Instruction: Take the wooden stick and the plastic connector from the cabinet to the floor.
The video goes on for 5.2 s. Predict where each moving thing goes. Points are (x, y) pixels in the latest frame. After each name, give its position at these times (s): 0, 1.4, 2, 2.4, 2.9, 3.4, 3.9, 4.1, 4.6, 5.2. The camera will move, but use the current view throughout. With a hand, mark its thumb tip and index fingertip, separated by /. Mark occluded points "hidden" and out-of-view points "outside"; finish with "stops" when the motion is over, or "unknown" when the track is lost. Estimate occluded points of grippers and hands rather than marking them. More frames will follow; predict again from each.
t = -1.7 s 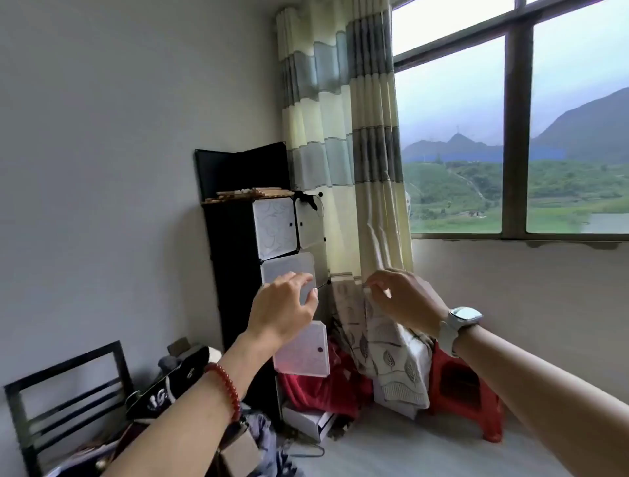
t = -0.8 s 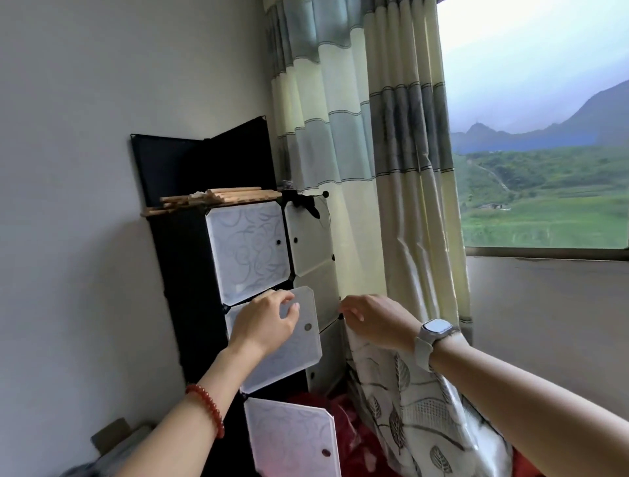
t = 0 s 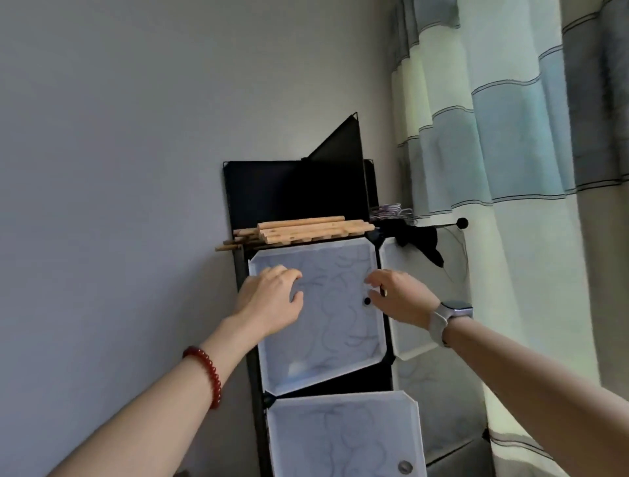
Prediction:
slatted wooden shelf panel: (307, 230) (300, 235) (298, 234) (305, 232) (317, 235) (355, 263) (426, 354) (489, 455) hidden hidden
stacked pair of slatted wooden panels: (310, 237) (307, 236) (302, 237) (306, 237) (315, 247) (362, 303) outside outside hidden hidden
bundle of short wooden sticks: (305, 225) (302, 222) (298, 223) (300, 220) (303, 225) (335, 263) (401, 412) outside hidden hidden
pile of white plastic connectors: hidden hidden hidden hidden (307, 214) (340, 234) (410, 311) (462, 378) hidden hidden
left hand: (301, 287)/(299, 270) (289, 243)/(289, 226) (282, 241)/(283, 229) (277, 251)/(283, 235) (280, 261)/(288, 238) (303, 304)/(322, 279) (345, 469)/(376, 421) outside unknown
right hand: (370, 288)/(363, 277) (305, 239)/(300, 222) (315, 236)/(311, 221) (330, 246)/(325, 225) (349, 256)/(342, 230) (418, 306)/(403, 270) outside/(532, 434) outside unknown

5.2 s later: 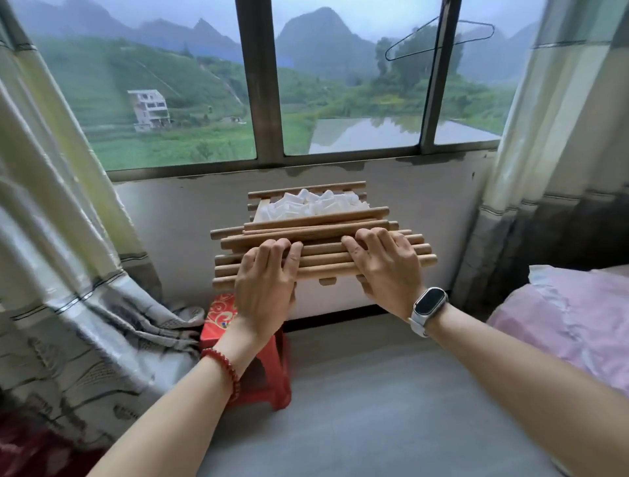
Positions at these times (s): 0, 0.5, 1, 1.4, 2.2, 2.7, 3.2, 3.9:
slatted wooden shelf panel: (316, 228) (356, 221) (353, 270) (345, 325) (338, 358) (336, 360) (334, 349) (334, 349)
stacked pair of slatted wooden panels: (322, 264) (361, 248) (357, 289) (348, 340) (339, 363) (337, 365) (339, 352) hidden
bundle of short wooden sticks: (310, 231) (355, 222) (354, 276) (346, 330) (336, 351) (336, 363) stops
pile of white plastic connectors: (310, 207) (353, 210) (349, 261) (341, 317) (331, 337) (332, 344) (335, 336) hidden
left hand: (283, 281)/(293, 247) (337, 252)/(345, 234) (342, 295)/(347, 283) (334, 352)/(339, 337) (336, 401)/(336, 380) (341, 400)/(336, 382) (341, 385)/(338, 379) (236, 280)/(231, 277)
right hand: (365, 277)/(351, 240) (390, 251)/(380, 230) (378, 291)/(370, 279) (366, 345)/(358, 333) (359, 387)/(352, 375) (359, 396)/(348, 380) (358, 387)/(353, 384) (269, 274)/(264, 283)

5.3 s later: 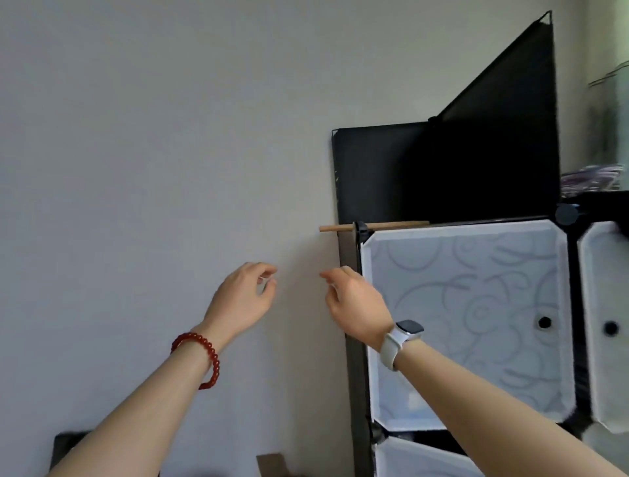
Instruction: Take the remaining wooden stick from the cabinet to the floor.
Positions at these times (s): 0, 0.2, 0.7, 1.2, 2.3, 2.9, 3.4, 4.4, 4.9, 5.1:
bunch of long wooden sticks: (374, 226) (374, 226) (374, 226) (382, 231) (376, 207) (431, 123) hidden hidden hidden hidden
bunch of long wooden sticks: hidden hidden (363, 224) (364, 222) (356, 195) (431, 120) hidden hidden hidden hidden
left hand: (271, 278)/(275, 269) (264, 257)/(268, 251) (284, 237)/(289, 230) (339, 234)/(337, 214) (322, 221)/(327, 208) (339, 161)/(346, 135) unknown
right hand: (330, 284)/(319, 269) (310, 263)/(305, 247) (332, 231)/(330, 223) (337, 217)/(332, 217) (315, 201)/(312, 194) (368, 156)/(350, 139) unknown

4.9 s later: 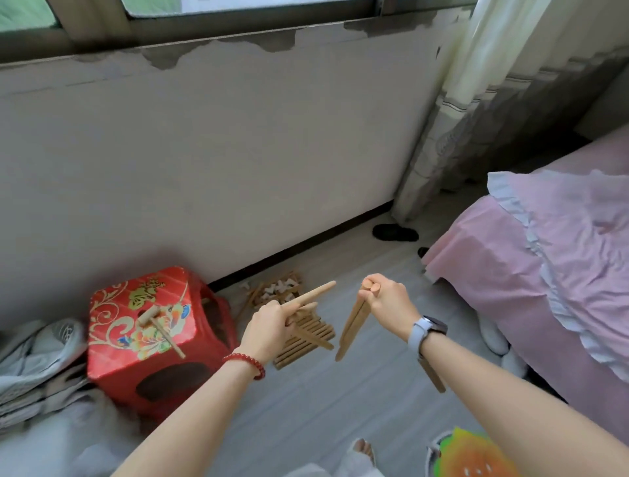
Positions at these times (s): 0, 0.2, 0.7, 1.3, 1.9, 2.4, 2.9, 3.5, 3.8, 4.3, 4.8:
bunch of long wooden sticks: (303, 307) (329, 275) (335, 242) (322, 268) (330, 291) (326, 289) (330, 292) (334, 294) (335, 296) (336, 291) (336, 291)
bunch of long wooden sticks: (356, 323) (379, 286) (378, 242) (344, 260) (343, 291) (338, 290) (352, 283) (343, 290) stops
left hand: (294, 316)/(309, 296) (325, 283)/(333, 255) (330, 251)/(344, 219) (329, 279)/(324, 270) (344, 304)/(332, 292) (336, 297)/(325, 292) (341, 300)/(327, 294) (349, 303)/(341, 292) (340, 299)/(336, 290) (322, 283)/(317, 281) (199, 319)/(191, 316)
right hand: (362, 289)/(365, 295) (382, 258)/(385, 261) (364, 229)/(362, 231) (351, 247)/(351, 246) (362, 298)/(363, 299) (351, 301)/(349, 287) (361, 293)/(361, 281) (349, 297)/(344, 288) (349, 297)/(344, 290) (339, 278)/(334, 280) (236, 283)/(228, 288)

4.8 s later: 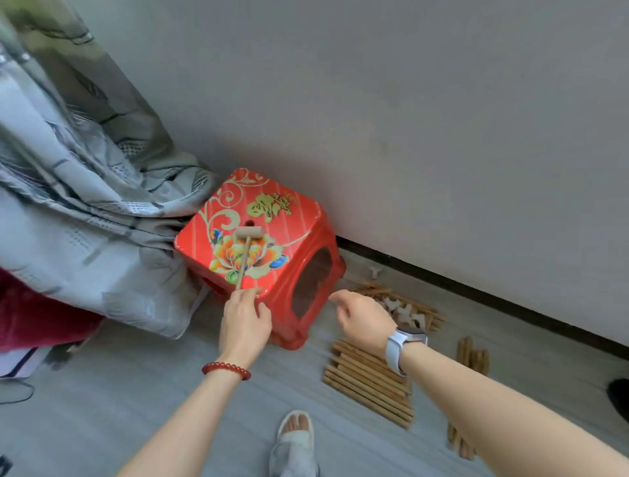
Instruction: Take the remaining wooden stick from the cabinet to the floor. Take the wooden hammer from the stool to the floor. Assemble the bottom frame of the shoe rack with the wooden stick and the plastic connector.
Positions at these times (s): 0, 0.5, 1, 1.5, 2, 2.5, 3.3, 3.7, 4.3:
bundle of short wooden sticks: (374, 368) (374, 368) (374, 368) (374, 368) (374, 368) (374, 368) (370, 401) (377, 417) (383, 421)
small wooden hammer: (246, 253) (236, 242) (309, 262) (514, 428) (447, 409) (426, 405) (427, 416) stops
left hand: (259, 304)/(260, 288) (223, 278)/(226, 256) (282, 295)/(285, 278) (432, 436)/(428, 411) (402, 404)/(401, 381) (379, 399)/(383, 360) (376, 426)/(378, 400) (382, 439)/(385, 403) (380, 427)/(384, 408)
right hand: (339, 303)/(328, 295) (244, 265)/(257, 259) (325, 284)/(328, 287) (509, 450)/(497, 440) (443, 412)/(439, 411) (415, 381)/(422, 365) (393, 417)/(391, 394) (397, 433)/(398, 412) (397, 431)/(397, 419)

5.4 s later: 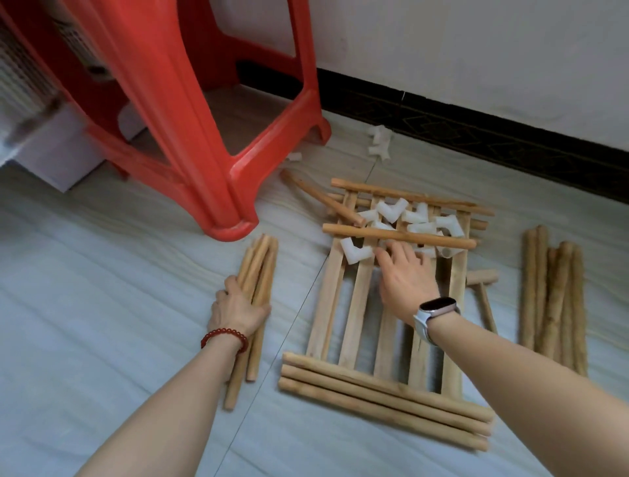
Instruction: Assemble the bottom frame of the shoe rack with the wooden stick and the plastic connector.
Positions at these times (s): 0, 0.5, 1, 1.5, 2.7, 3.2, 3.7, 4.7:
slatted wooden shelf panel: (393, 290) (393, 290) (393, 290) (393, 290) (406, 290) (409, 300) (279, 345) outside
short wooden stick: (399, 236) (411, 232) (421, 195) (301, 297) (289, 313) (289, 313) hidden hidden
short wooden stick: (322, 198) (322, 198) (321, 209) (254, 287) (261, 299) (261, 299) hidden hidden
pile of white plastic connectors: (405, 228) (405, 228) (405, 228) (405, 228) (408, 237) (416, 238) (274, 258) (67, 380)
left hand: (266, 305)/(233, 280) (312, 233)/(317, 200) (320, 231)/(341, 228) (222, 356)/(258, 330) (343, 285)/(329, 284) (340, 302)/(335, 287) (201, 348)/(217, 357) outside
right hand: (382, 272)/(374, 246) (408, 234)/(403, 224) (421, 214)/(418, 202) (302, 309)/(298, 274) (472, 297)/(472, 294) (481, 305)/(481, 303) (337, 308)/(336, 304) outside

